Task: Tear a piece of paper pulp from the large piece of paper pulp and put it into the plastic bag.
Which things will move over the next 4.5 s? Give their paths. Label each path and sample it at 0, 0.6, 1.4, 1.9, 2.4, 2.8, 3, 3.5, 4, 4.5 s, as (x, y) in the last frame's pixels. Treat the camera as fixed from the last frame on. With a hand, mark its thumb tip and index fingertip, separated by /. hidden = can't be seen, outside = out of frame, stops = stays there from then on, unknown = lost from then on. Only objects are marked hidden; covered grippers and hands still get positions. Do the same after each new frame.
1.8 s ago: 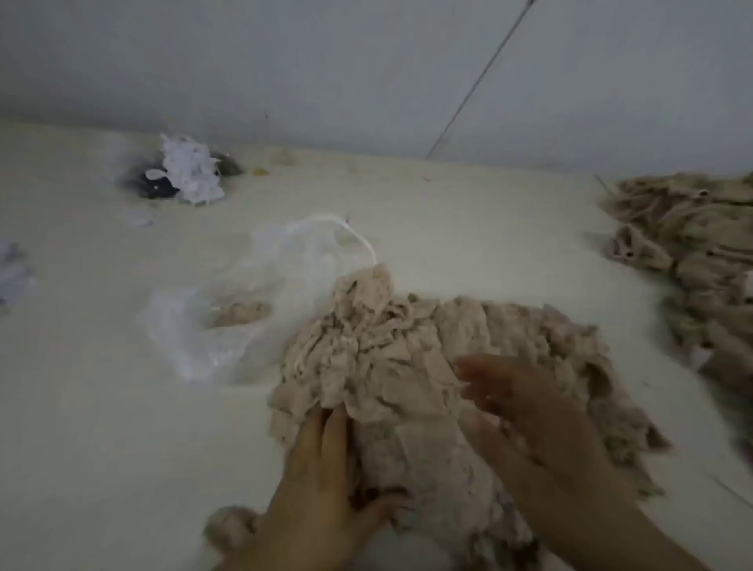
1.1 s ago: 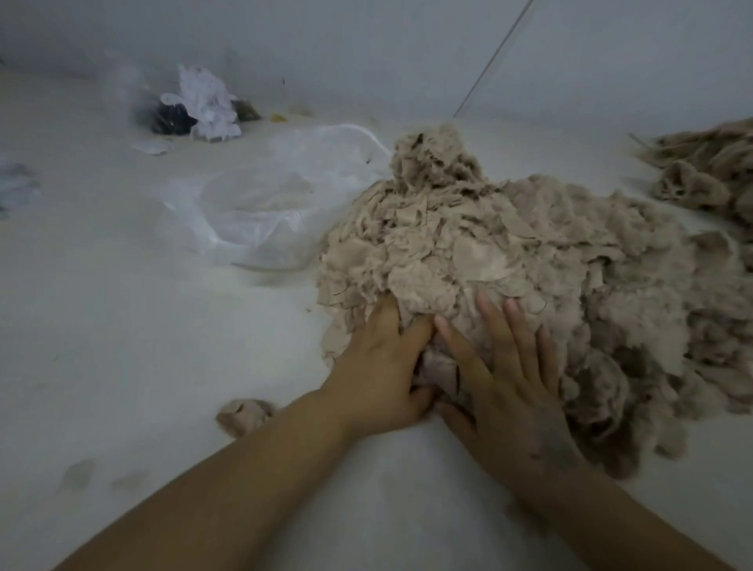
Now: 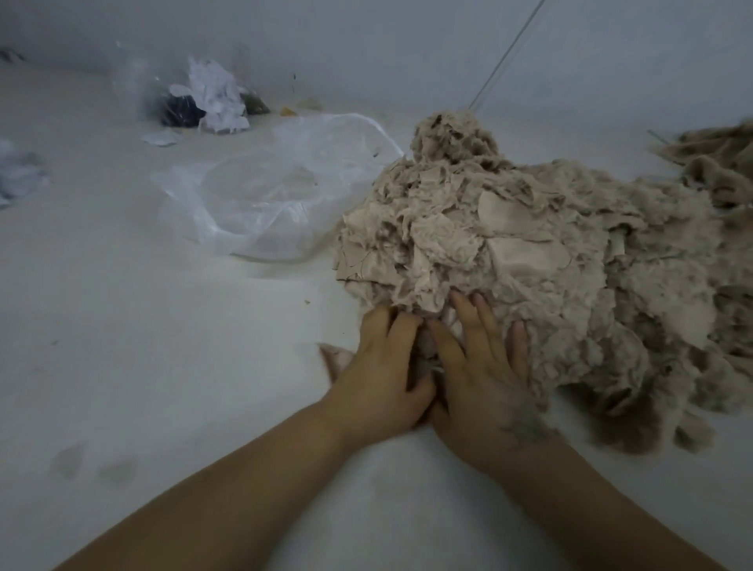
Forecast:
crumpled beige wad of pulp: hidden (374, 361) (404, 349) (408, 358) (404, 356) (405, 364) (381, 341) (407, 380) (400, 372) (394, 366)
left hand: (431, 375)/(429, 322) (368, 375)/(381, 340) (374, 323)/(386, 336) (414, 354)/(414, 334) (395, 332)/(402, 340) (410, 347)/(408, 349) (380, 313)/(388, 344) (426, 377)/(405, 368) (396, 357)/(400, 367) (401, 343)/(405, 348)
right hand: (432, 387)/(432, 320) (383, 374)/(382, 373) (429, 353)/(423, 358) (424, 349)/(424, 363) (439, 349)/(425, 337) (425, 357)/(422, 334) (423, 348)/(422, 344) (425, 346)/(420, 341) (448, 338)/(441, 333) (400, 372)/(409, 346)

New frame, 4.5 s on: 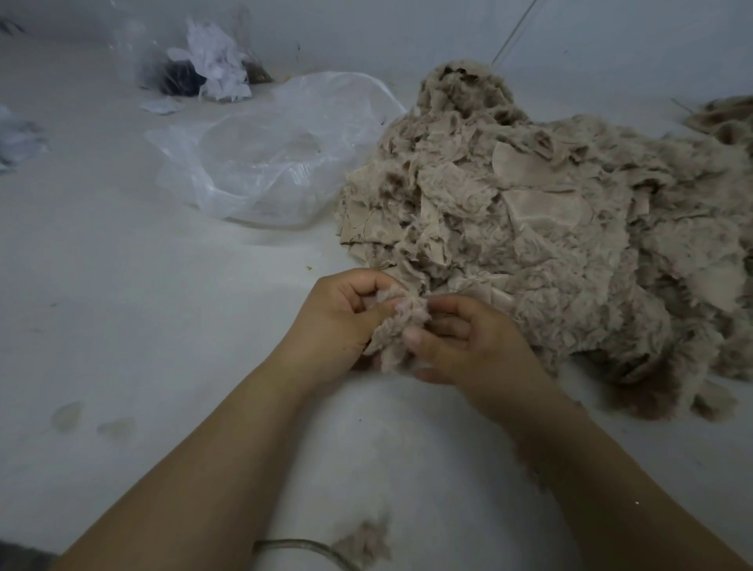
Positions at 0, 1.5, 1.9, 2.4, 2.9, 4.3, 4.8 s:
crumpled beige wad of pulp: (398, 326) (417, 326) (422, 331) (391, 315) (427, 326) stops
left hand: (406, 303)/(409, 307) (396, 283)/(395, 323) (427, 315)/(420, 324) (393, 276)/(383, 303) (418, 311)/(444, 311) (428, 322)/(423, 332) (425, 337)/(425, 333)
right hand: (404, 330)/(414, 307) (433, 317)/(421, 327) (418, 324)/(417, 327) (439, 338)/(435, 328) (448, 315)/(462, 310) (456, 317)/(460, 311) (459, 322)/(463, 315)

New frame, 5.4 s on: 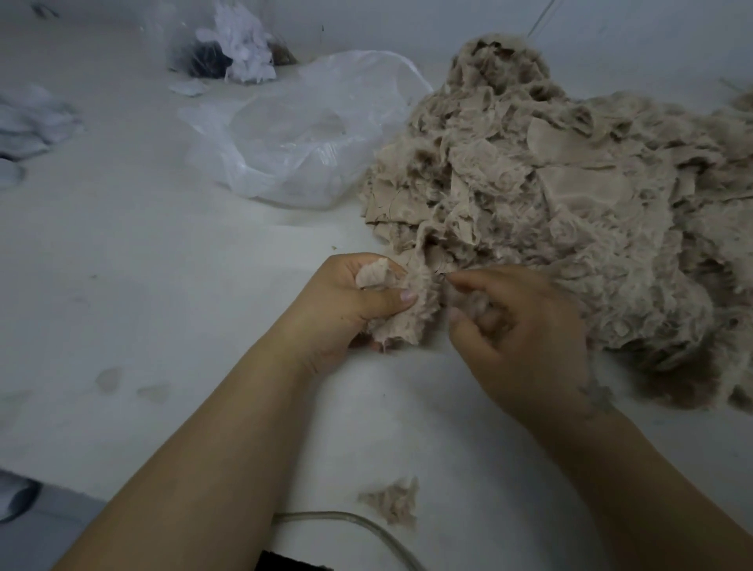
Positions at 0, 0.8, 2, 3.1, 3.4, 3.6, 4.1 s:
clear plastic bag: (300, 132) (300, 132) (300, 132) (300, 132) (300, 111) (254, 114) (203, 161)
crumpled beige wad of pulp: (400, 300) (317, 291) (346, 293) (277, 199) (229, 147) (252, 147) hidden
left hand: (422, 300)/(414, 290) (328, 271)/(321, 268) (356, 287)/(355, 288) (275, 194)/(272, 200) (236, 148)/(228, 150) (241, 147)/(246, 147) (259, 224)/(249, 187)
right hand: (453, 306)/(452, 269) (350, 298)/(360, 304) (364, 299)/(354, 274) (313, 260)/(314, 190) (295, 206)/(295, 212) (247, 250)/(242, 251) (308, 262)/(299, 241)

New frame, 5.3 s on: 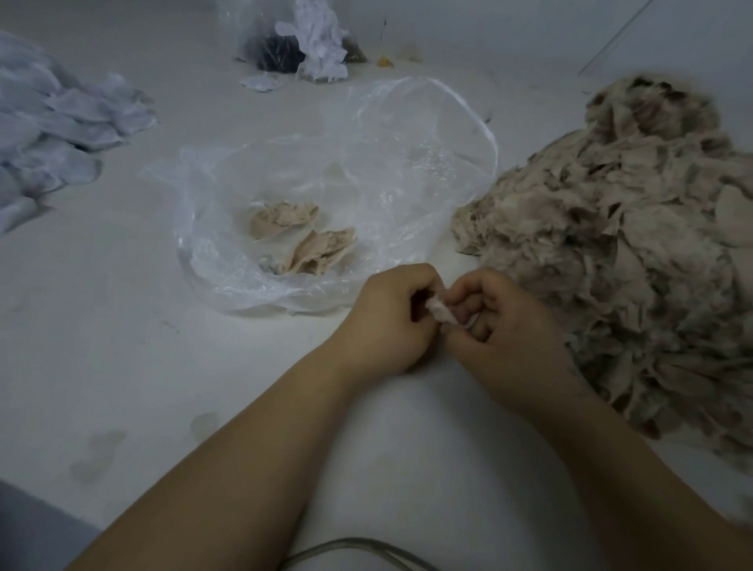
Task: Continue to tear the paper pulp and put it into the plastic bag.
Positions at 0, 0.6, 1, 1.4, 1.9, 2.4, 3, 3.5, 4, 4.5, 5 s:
small beige pulp scrap: (440, 310) (431, 306) (425, 337) (419, 335) (418, 320) (418, 296) (368, 229) (333, 224) stops
thin beige pulp scrap: hidden hidden hidden hidden hidden hidden hidden (423, 323) (414, 300) (400, 293) (403, 281)
left hand: (429, 313)/(440, 309) (393, 308)/(377, 302) (432, 313)/(425, 302) (419, 287)/(412, 296) (415, 261)/(408, 289) (402, 274)/(402, 293) (347, 233)/(348, 228) (439, 344)/(432, 312) (391, 268)/(391, 295) (393, 264)/(391, 288) (393, 252)/(386, 279)
right hand: (437, 325)/(447, 309) (439, 310)/(439, 314) (448, 334)/(433, 293) (444, 337)/(449, 291) (424, 308)/(431, 330) (418, 288)/(412, 299) (411, 333)/(408, 330) (439, 297)/(436, 303) (453, 297)/(453, 313) (422, 295)/(415, 305) (398, 293)/(408, 275)

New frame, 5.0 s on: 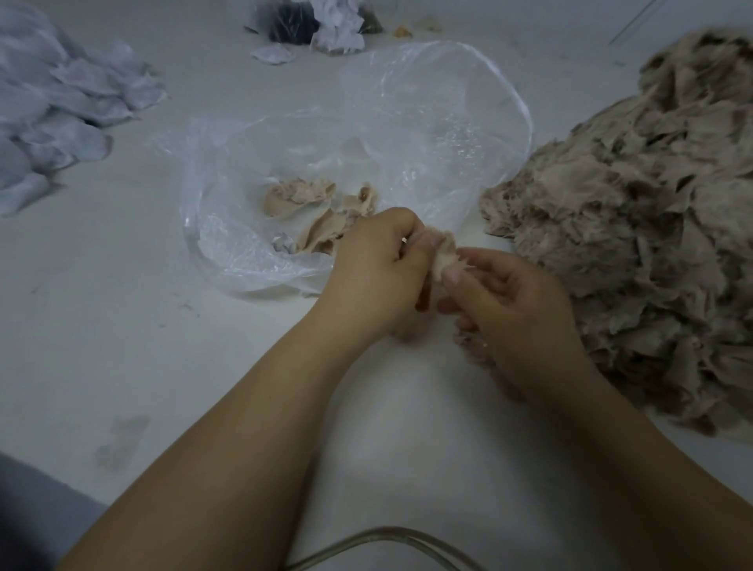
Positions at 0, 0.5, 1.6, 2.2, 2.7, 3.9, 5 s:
thin beige pulp scrap: (442, 261) (455, 283) (443, 267) (341, 214) stops
beige pulp flake: hidden hidden hidden hidden (453, 282) (452, 307) (448, 295)
left hand: (425, 231)/(417, 260) (448, 239)/(433, 260) (420, 229)/(421, 259) (467, 294)/(465, 281) (428, 250)/(435, 249) (437, 287)/(425, 291) (436, 281)/(422, 315)
right hand: (433, 275)/(441, 256) (485, 260)/(481, 266) (485, 268)/(478, 279) (464, 295)/(460, 289) (473, 304)/(467, 279) (493, 267)/(488, 266) (461, 281)/(458, 240)

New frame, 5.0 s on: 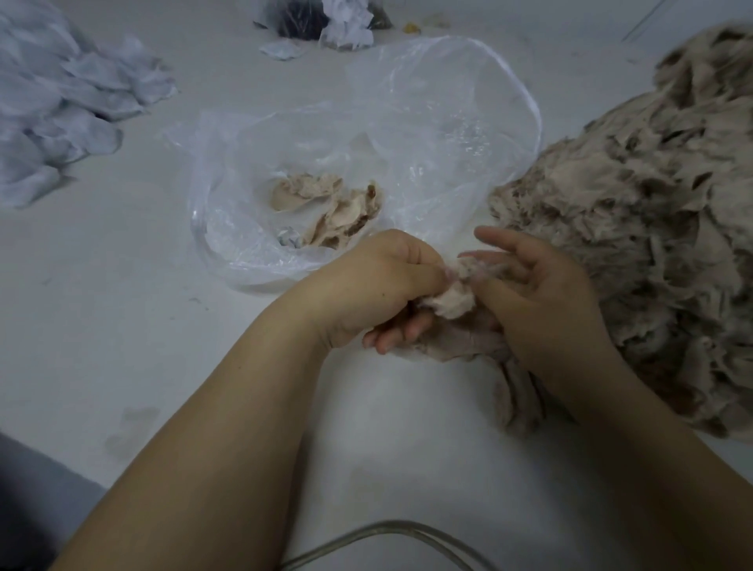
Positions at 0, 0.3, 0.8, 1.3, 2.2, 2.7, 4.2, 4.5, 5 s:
beige pulp flake: (456, 292) (450, 304) (428, 265) (441, 270) (465, 302) (455, 261) (358, 175) stops
flat beige pulp piece: hidden hidden hidden hidden hidden hidden (448, 304) (474, 296) (463, 285)
left hand: (445, 278)/(431, 312) (461, 304)/(441, 299) (419, 275)/(410, 282) (437, 254)/(431, 293) (449, 300)/(444, 307) (439, 254)/(430, 265) (450, 277)/(439, 273) (432, 277)/(428, 282) (473, 290)/(442, 278)
right hand: (471, 278)/(467, 237) (464, 278)/(450, 271) (459, 332)/(433, 325) (446, 301)/(453, 302) (479, 259)/(474, 274) (436, 306)/(451, 290) (449, 281)/(445, 263) (485, 271)/(491, 271) (470, 261)/(462, 278)

